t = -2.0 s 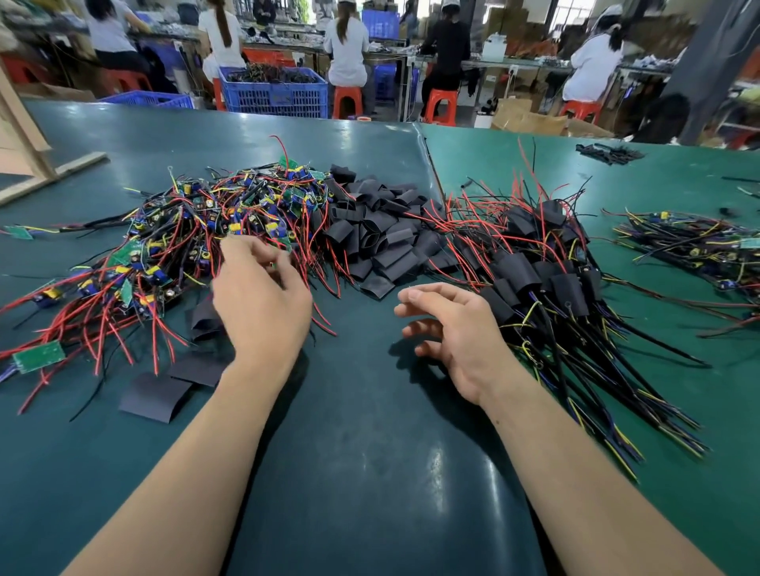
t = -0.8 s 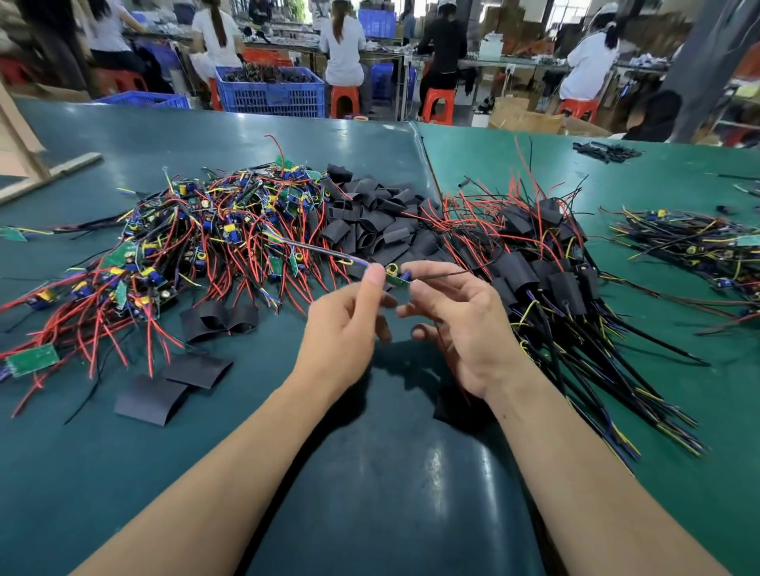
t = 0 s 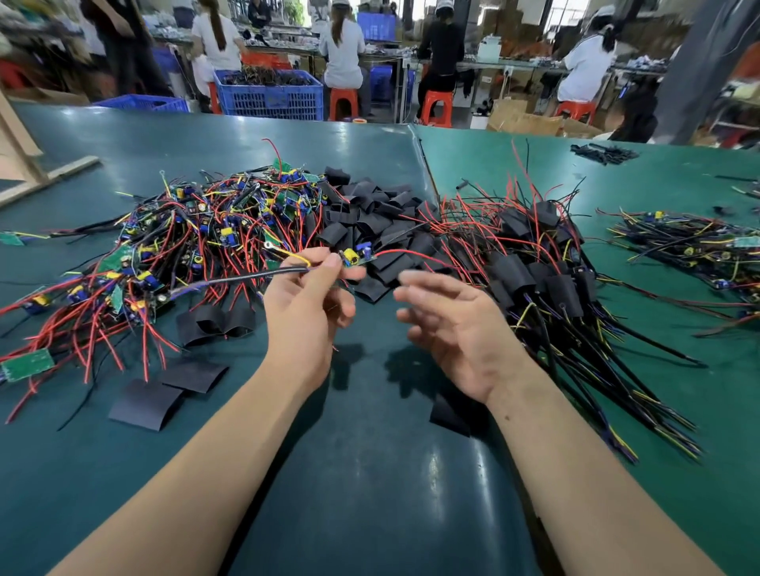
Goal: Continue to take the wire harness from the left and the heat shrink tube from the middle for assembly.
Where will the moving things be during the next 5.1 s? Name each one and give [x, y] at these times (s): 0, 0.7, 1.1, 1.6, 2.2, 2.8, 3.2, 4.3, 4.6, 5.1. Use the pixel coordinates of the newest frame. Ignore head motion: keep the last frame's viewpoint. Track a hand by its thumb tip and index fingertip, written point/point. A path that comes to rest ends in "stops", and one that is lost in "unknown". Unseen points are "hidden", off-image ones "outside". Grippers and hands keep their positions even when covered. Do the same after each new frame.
wire harness with small circuit board: [354, 254] [484, 254] [518, 259] [525, 261] [524, 264] [527, 263] [506, 265] [496, 268] [488, 269] [467, 282]
black heat shrink tube: [372, 289] [362, 309] [357, 319] [361, 320] [357, 333] [363, 304] [362, 293] [361, 293] [380, 310] [382, 310]
left hand: [333, 260]/[328, 263] [400, 319]/[379, 285] [382, 317]/[372, 311] [371, 323]/[370, 296] [369, 336]/[375, 319] [362, 316]/[365, 279] [368, 306]/[365, 265] [365, 308]/[364, 264] [379, 326]/[384, 283] [382, 324]/[392, 284]
right hand: [406, 289]/[397, 280] [454, 263]/[439, 242] [469, 257]/[476, 253] [476, 260]/[484, 255] [476, 265]/[482, 260] [480, 266]/[486, 260] [461, 271]/[464, 268] [452, 282]/[456, 279] [442, 273]/[450, 268] [431, 289]/[441, 276]

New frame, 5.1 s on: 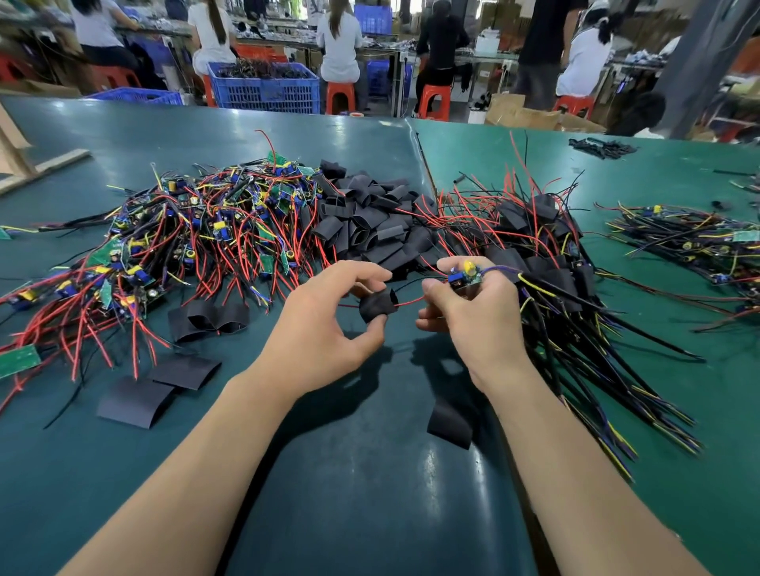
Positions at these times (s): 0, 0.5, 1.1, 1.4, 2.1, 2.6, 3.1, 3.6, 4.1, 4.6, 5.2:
wire harness with small circuit board: [464, 276] [421, 289] [400, 282] [395, 287] [394, 297] [392, 288] [398, 290] [393, 289] [395, 290] [534, 246] [525, 249]
black heat shrink tube: [378, 304] [384, 297] [378, 291] [377, 291] [384, 298] [382, 290] [391, 293] [382, 292] [387, 292] [533, 244] [522, 247]
left hand: [378, 318]/[388, 278] [381, 314]/[391, 271] [378, 304]/[385, 272] [378, 305]/[385, 272] [379, 313]/[388, 282] [387, 305]/[388, 268] [394, 311]/[391, 273] [388, 306]/[382, 271] [394, 304]/[390, 267] [382, 290]/[381, 272] [374, 295]/[375, 288]
right hand: [428, 282]/[438, 269] [422, 267]/[389, 278] [411, 271]/[411, 277] [406, 282]/[411, 282] [402, 293]/[404, 294] [405, 295]/[395, 281] [407, 279]/[410, 282] [402, 278]/[400, 278] [403, 276]/[400, 285] [529, 249]/[518, 258] [530, 250]/[505, 260]

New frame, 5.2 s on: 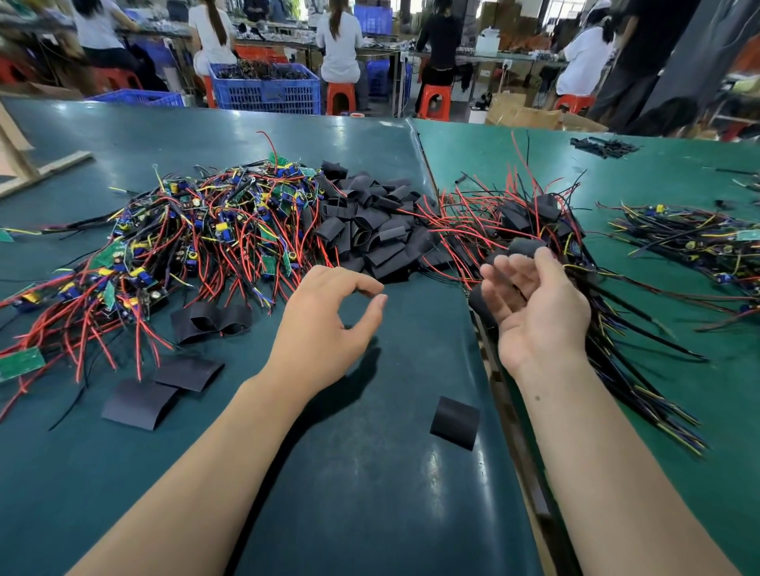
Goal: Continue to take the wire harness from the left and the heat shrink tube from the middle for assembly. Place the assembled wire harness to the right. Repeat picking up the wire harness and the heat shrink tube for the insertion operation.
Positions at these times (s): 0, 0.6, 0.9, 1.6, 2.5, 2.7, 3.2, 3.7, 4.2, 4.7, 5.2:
wire harness with small circuit board: hidden hidden hidden [278, 289] [424, 263] [456, 253] [492, 273] [552, 229] [555, 237] [551, 237] [538, 244]
black heat shrink tube: [455, 423] [455, 423] [455, 423] [455, 423] [455, 423] [455, 423] [449, 403] [401, 320] [377, 284] stops
left hand: [377, 296]/[378, 289] [361, 293]/[358, 287] [284, 287]/[265, 281] [272, 277]/[266, 278] [399, 308]/[406, 295] [402, 302]/[383, 304] [464, 421]/[463, 383] [411, 331]/[412, 319] [385, 294]/[380, 277] [384, 290]/[376, 273] [384, 288]/[372, 278]
right hand: [534, 251]/[509, 261] [453, 268]/[444, 291] [436, 275]/[432, 301] [416, 284]/[419, 308] [409, 268]/[393, 288] [431, 266]/[425, 249] [443, 256]/[453, 268] [502, 214]/[508, 224] [515, 219]/[522, 229] [506, 223]/[517, 229] [490, 235]/[497, 236]

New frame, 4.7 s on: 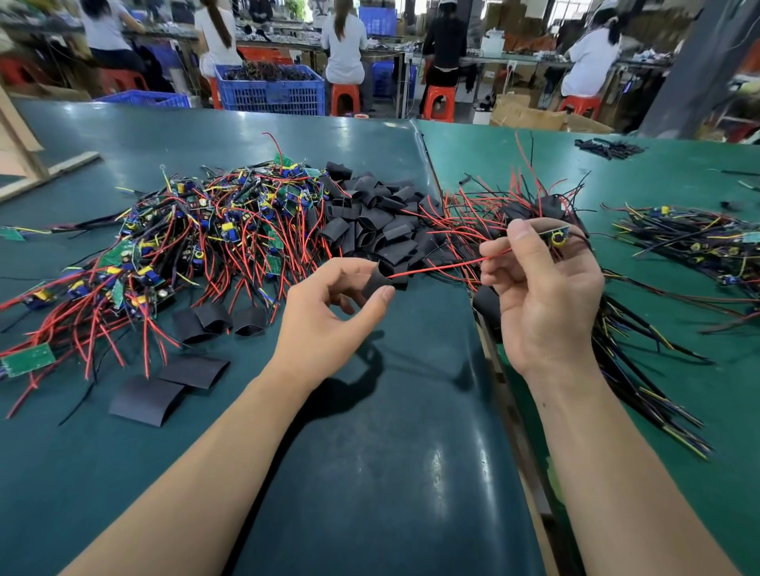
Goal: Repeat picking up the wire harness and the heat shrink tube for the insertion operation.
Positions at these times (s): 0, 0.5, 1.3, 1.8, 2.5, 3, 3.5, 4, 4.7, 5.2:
wire harness with small circuit board: [555, 238] [541, 244] [520, 244] [451, 255] [421, 276] [420, 277] [408, 282] [405, 292] stops
black heat shrink tube: [378, 284] [377, 284] [400, 318] [391, 301] [398, 296] [395, 299] [388, 298] [385, 306] [389, 301] [392, 290]
left hand: [388, 289]/[380, 273] [388, 288]/[377, 277] [407, 333]/[407, 304] [400, 311]/[393, 291] [407, 304]/[399, 277] [405, 303]/[397, 282] [398, 300]/[393, 273] [407, 316]/[401, 272] [412, 314]/[400, 260] [399, 303]/[385, 271]
right hand: [510, 223]/[520, 230] [494, 236]/[501, 236] [479, 236]/[496, 235] [434, 249]/[424, 262] [424, 258]/[424, 259] [432, 262]/[425, 272] [421, 276]/[417, 267] [414, 289]/[414, 284] [416, 280]/[403, 278] [411, 284]/[416, 289]

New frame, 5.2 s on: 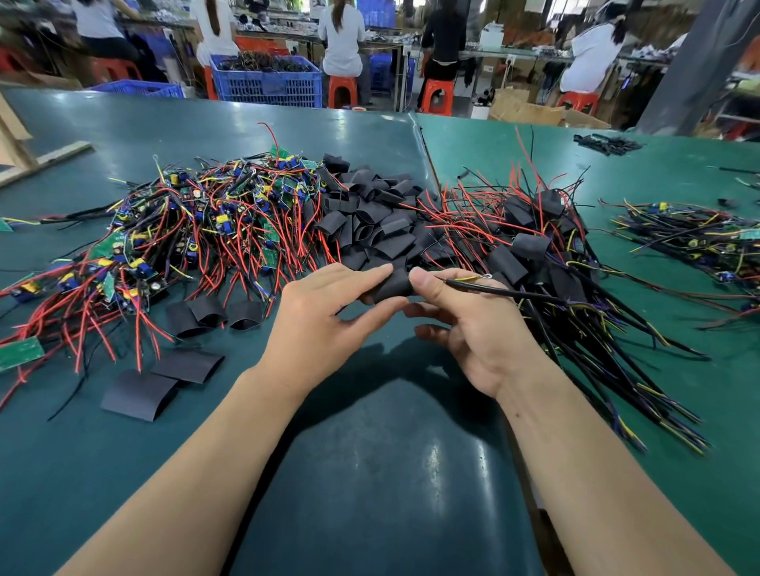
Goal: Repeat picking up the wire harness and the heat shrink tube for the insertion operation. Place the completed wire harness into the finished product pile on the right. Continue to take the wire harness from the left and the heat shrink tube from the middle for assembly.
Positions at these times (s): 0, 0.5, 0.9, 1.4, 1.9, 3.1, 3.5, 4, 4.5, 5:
wire harness with small circuit board: [400, 283] [407, 287] [565, 230] [579, 249] stops
black heat shrink tube: [391, 284] [401, 288] [564, 229] [579, 247] stops
wire harness with small circuit board: hidden hidden hidden hidden hidden [307, 296] [423, 309] [435, 310] [438, 310] [452, 305]
black heat shrink tube: [243, 314] [243, 314] [243, 314] [243, 314] [243, 314] [243, 314] [243, 314] [254, 318] [264, 323] [255, 321]
left hand: [397, 297]/[384, 265] [405, 308]/[391, 266] [354, 264]/[355, 255] [351, 271]/[356, 275] [321, 273]/[324, 271] [321, 283]/[330, 294] [349, 313]/[375, 339] [271, 312]/[241, 311] [276, 315]/[272, 306] [260, 317]/[256, 309]
right hand: [411, 278]/[416, 283] [409, 284]/[410, 283] [555, 238]/[529, 234] [479, 249]/[460, 263] [402, 297]/[406, 325] [391, 311]/[405, 277] [405, 305]/[399, 292] [413, 312]/[421, 290] [427, 323]/[412, 305] [458, 346]/[422, 295]

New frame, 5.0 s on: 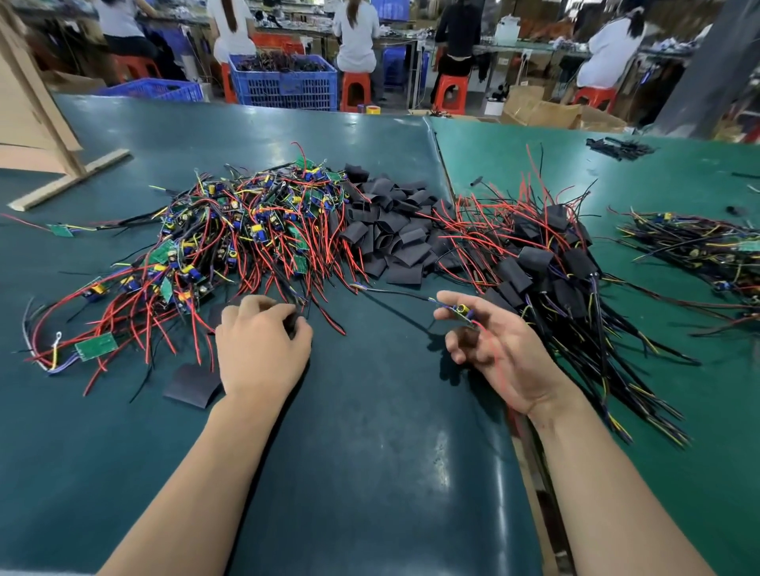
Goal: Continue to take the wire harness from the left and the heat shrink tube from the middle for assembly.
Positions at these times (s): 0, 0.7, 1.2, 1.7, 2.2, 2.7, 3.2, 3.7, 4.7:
wire harness with small circuit board: [464, 312] [473, 314] [478, 314] [484, 319] [514, 312] [490, 317] [496, 318] [494, 319] [424, 322]
black heat shrink tube: [290, 323] [350, 318] [365, 351] [354, 323] [360, 322] [356, 308] [362, 311] [366, 317] [392, 332]
left hand: [294, 320]/[290, 312] [354, 327]/[352, 300] [373, 355]/[378, 339] [361, 333]/[358, 307] [366, 334]/[362, 307] [361, 315]/[356, 297] [366, 323]/[355, 306] [370, 329]/[359, 314] [392, 345]/[388, 320]
right hand: [469, 349]/[437, 303] [468, 328]/[449, 292] [465, 324]/[471, 295] [457, 317]/[464, 309] [481, 304]/[494, 299] [455, 311]/[469, 309] [459, 311]/[477, 307] [456, 313]/[475, 308] [441, 316]/[437, 311]

